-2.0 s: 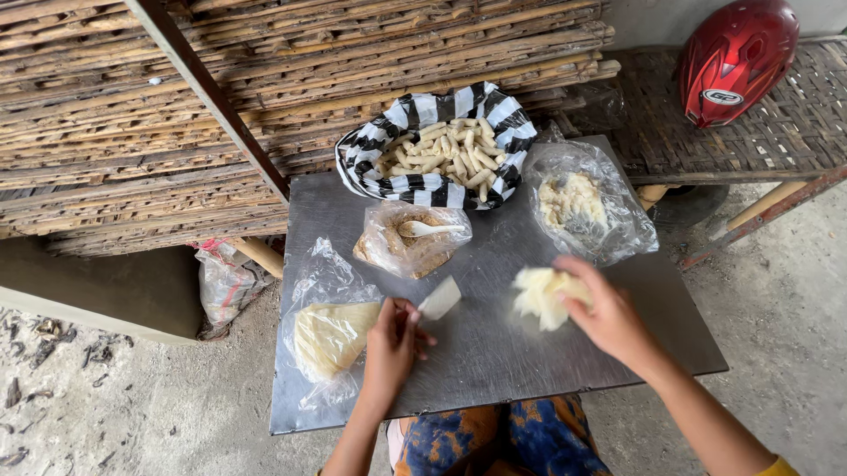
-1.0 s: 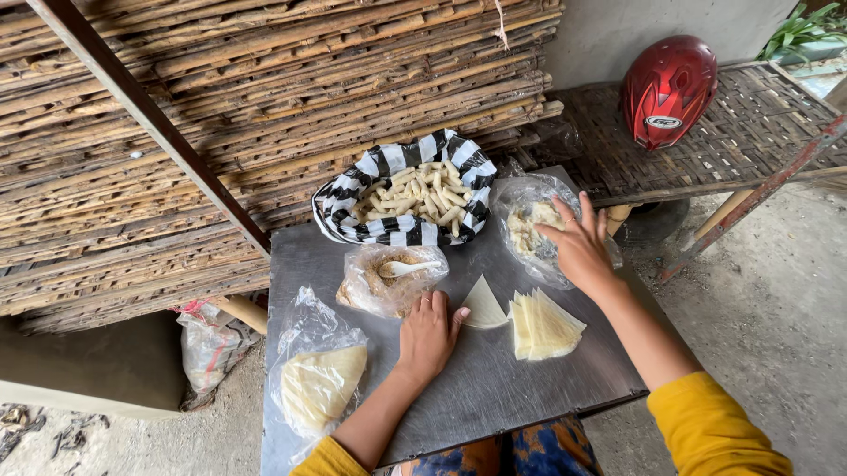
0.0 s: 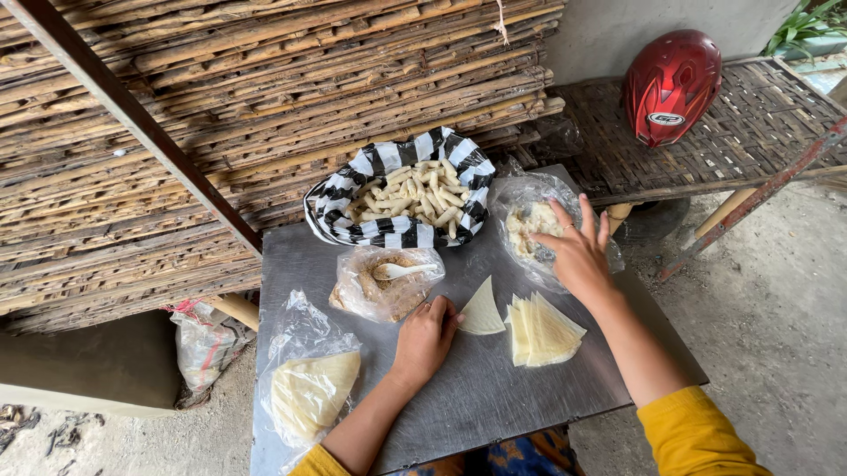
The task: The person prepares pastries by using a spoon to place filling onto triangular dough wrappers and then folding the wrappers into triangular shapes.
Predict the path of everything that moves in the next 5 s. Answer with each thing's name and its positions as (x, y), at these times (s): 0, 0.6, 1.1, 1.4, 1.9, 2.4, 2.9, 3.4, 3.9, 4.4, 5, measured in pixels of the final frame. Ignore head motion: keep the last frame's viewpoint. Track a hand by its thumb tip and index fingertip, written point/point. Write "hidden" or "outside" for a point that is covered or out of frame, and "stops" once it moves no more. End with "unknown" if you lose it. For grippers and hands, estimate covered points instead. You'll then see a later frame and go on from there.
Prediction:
right hand: (570, 254)/(534, 240) (567, 253)/(539, 241) (565, 262)/(539, 243) (563, 263)/(534, 245) (572, 262)/(542, 243) (568, 257)/(546, 253) (575, 262)/(538, 242) (512, 291)/(481, 287) (499, 297)/(462, 290) (505, 292)/(462, 296) (512, 286)/(466, 282)

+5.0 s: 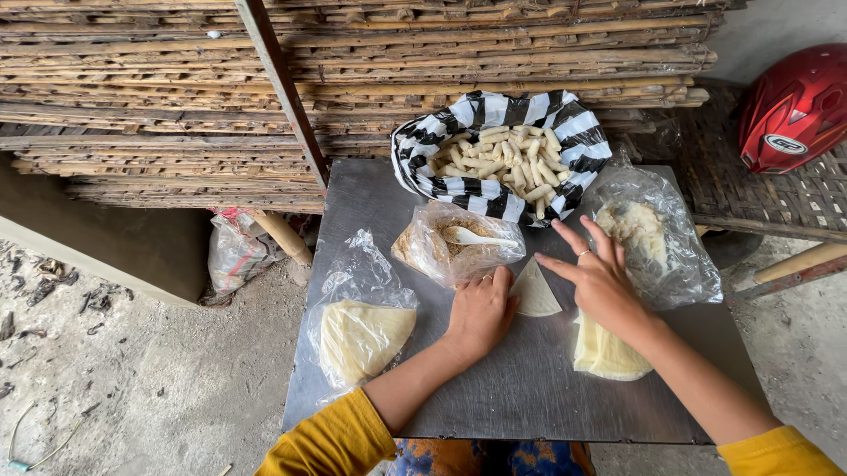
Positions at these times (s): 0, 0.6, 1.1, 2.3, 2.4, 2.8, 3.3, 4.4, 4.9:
white plastic spoon: (474, 238) (474, 238) (474, 238) (465, 228) (474, 226) (496, 229) (545, 240) (556, 249) (484, 236)
right hand: (589, 279)/(539, 262) (575, 279)/(538, 261) (573, 282)/(549, 272) (487, 224)/(486, 224) (501, 219)/(499, 218) (537, 215)/(533, 218) (592, 238)/(582, 233) (606, 255)/(603, 245) (545, 267)/(562, 253)

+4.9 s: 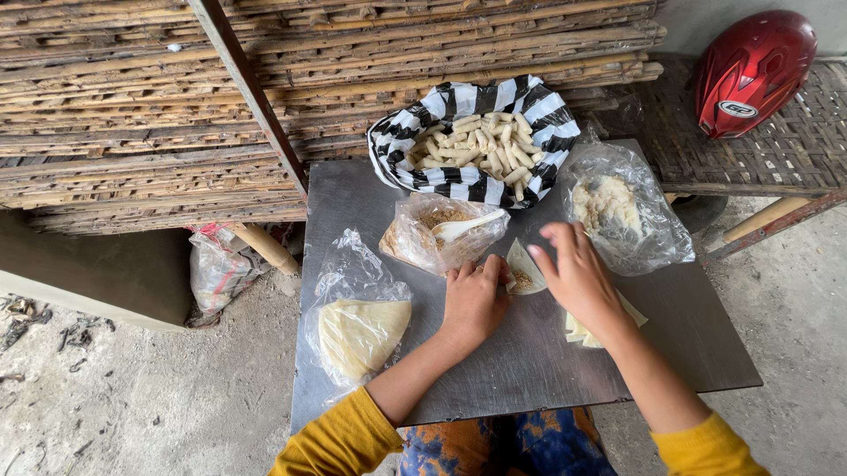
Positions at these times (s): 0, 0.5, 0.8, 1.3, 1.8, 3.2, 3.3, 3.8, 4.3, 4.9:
single triangular dough wrapper: (523, 271) (521, 271) (520, 266) (517, 264) (516, 266) (520, 254) (522, 252) (563, 177) hidden hidden
single triangular dough wrapper: hidden hidden hidden hidden hidden hidden hidden hidden (614, 312) (526, 273)
left hand: (504, 297)/(500, 273) (505, 293)/(508, 292) (505, 280)/(504, 277) (505, 269)/(501, 267) (509, 273)/(501, 269) (513, 267)/(499, 248) (513, 270)/(500, 250) (529, 291)/(523, 271) (543, 320)/(548, 295) (508, 269)/(496, 262)
right hand: (528, 250)/(542, 235) (531, 283)/(538, 271) (524, 293)/(530, 278) (526, 271)/(528, 264) (525, 273)/(524, 269) (543, 265)/(530, 233) (548, 257)/(526, 224) (569, 189)/(578, 179) (623, 320)/(619, 303) (521, 289)/(524, 280)

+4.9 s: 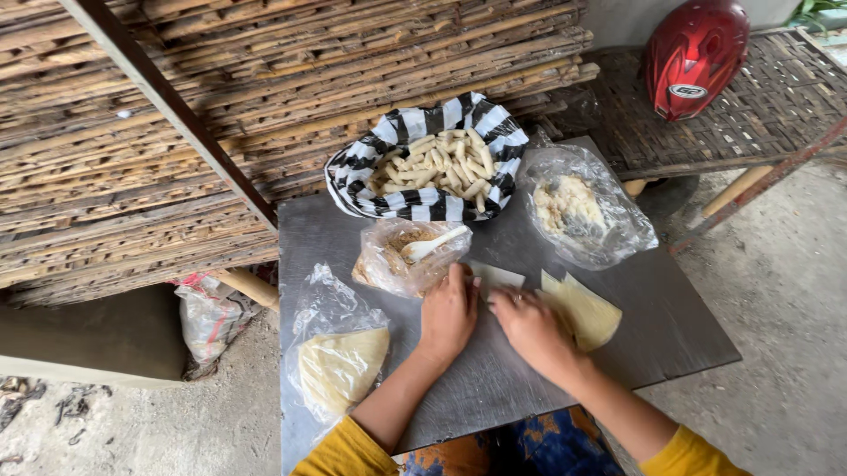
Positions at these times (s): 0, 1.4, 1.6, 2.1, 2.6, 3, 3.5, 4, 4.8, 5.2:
left hand: (477, 279)/(466, 273) (485, 293)/(469, 288) (482, 290)/(469, 286) (484, 292)/(466, 284) (483, 293)/(466, 283) (484, 294)/(467, 283) (485, 294)/(468, 283) (485, 294)/(467, 284) stops
right hand: (492, 297)/(495, 287) (576, 227)/(554, 225) (543, 241)/(517, 242) (524, 262)/(495, 254) (520, 262)/(499, 263) (521, 270)/(499, 274) (521, 264)/(492, 259) (528, 257)/(497, 250) (527, 266)/(499, 260) (523, 266)/(497, 263)

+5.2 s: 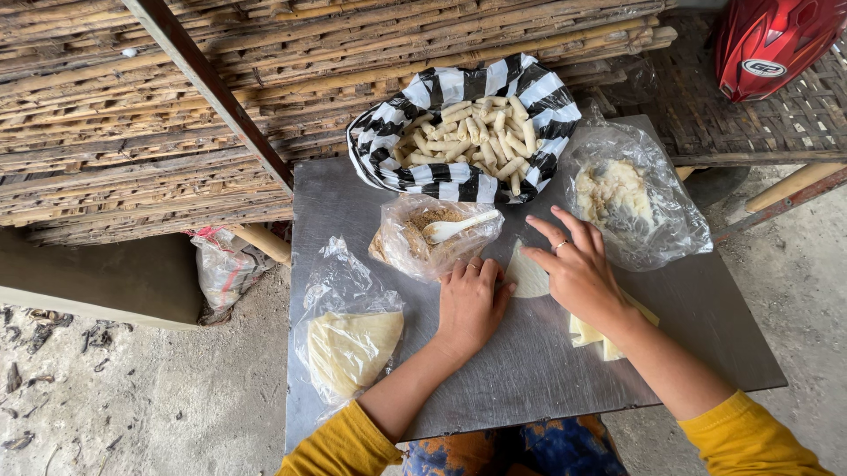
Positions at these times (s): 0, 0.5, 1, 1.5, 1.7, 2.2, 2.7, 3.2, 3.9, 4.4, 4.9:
white plastic spoon: (458, 226) (458, 226) (458, 226) (450, 228) (453, 231) (459, 228) (448, 229) (464, 214) (557, 269) stops
right hand: (557, 259)/(528, 253) (549, 268)/(530, 261) (521, 231)/(506, 226) (478, 214)/(478, 201) (482, 223)/(481, 213) (488, 229)/(489, 214) (471, 225)/(461, 219) (505, 205)/(492, 204) (602, 274)/(590, 264) (592, 281)/(579, 270) (599, 277)/(589, 266)

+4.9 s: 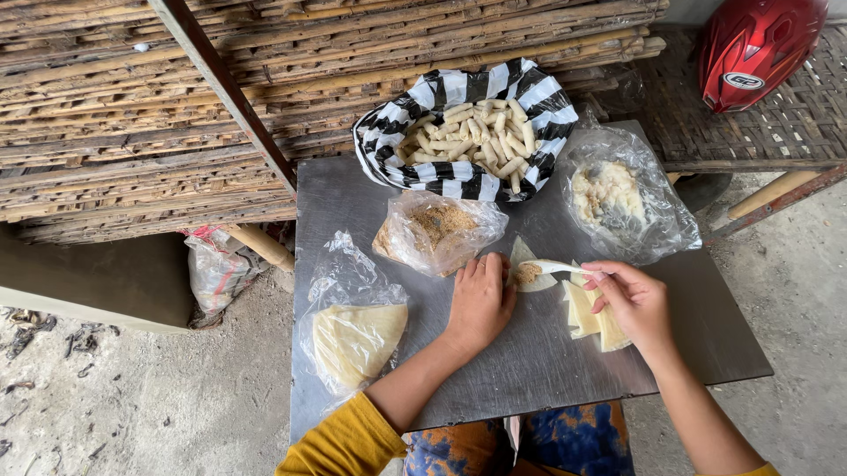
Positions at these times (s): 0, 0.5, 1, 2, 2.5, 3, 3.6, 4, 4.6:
single triangular dough wrapper: (528, 270) (528, 270) (529, 267) (525, 262) (522, 263) (524, 258) (523, 245) (529, 232) hidden
white plastic spoon: (553, 267) (462, 216) (453, 224) stops
left hand: (510, 288)/(503, 267) (515, 290)/(504, 268) (515, 294)/(513, 275) (509, 268)/(507, 264) (515, 269)/(504, 268) (518, 268)/(515, 265) (509, 253)/(502, 239) (510, 259)/(503, 243) (517, 273)/(513, 264)
right hand: (597, 275)/(587, 266) (498, 236)/(483, 219) (550, 280)/(559, 270) (536, 270)/(542, 265) (531, 270)/(536, 266) (538, 267)/(536, 258) (547, 255)/(531, 223) (540, 239)/(533, 213) (591, 244)/(588, 230)

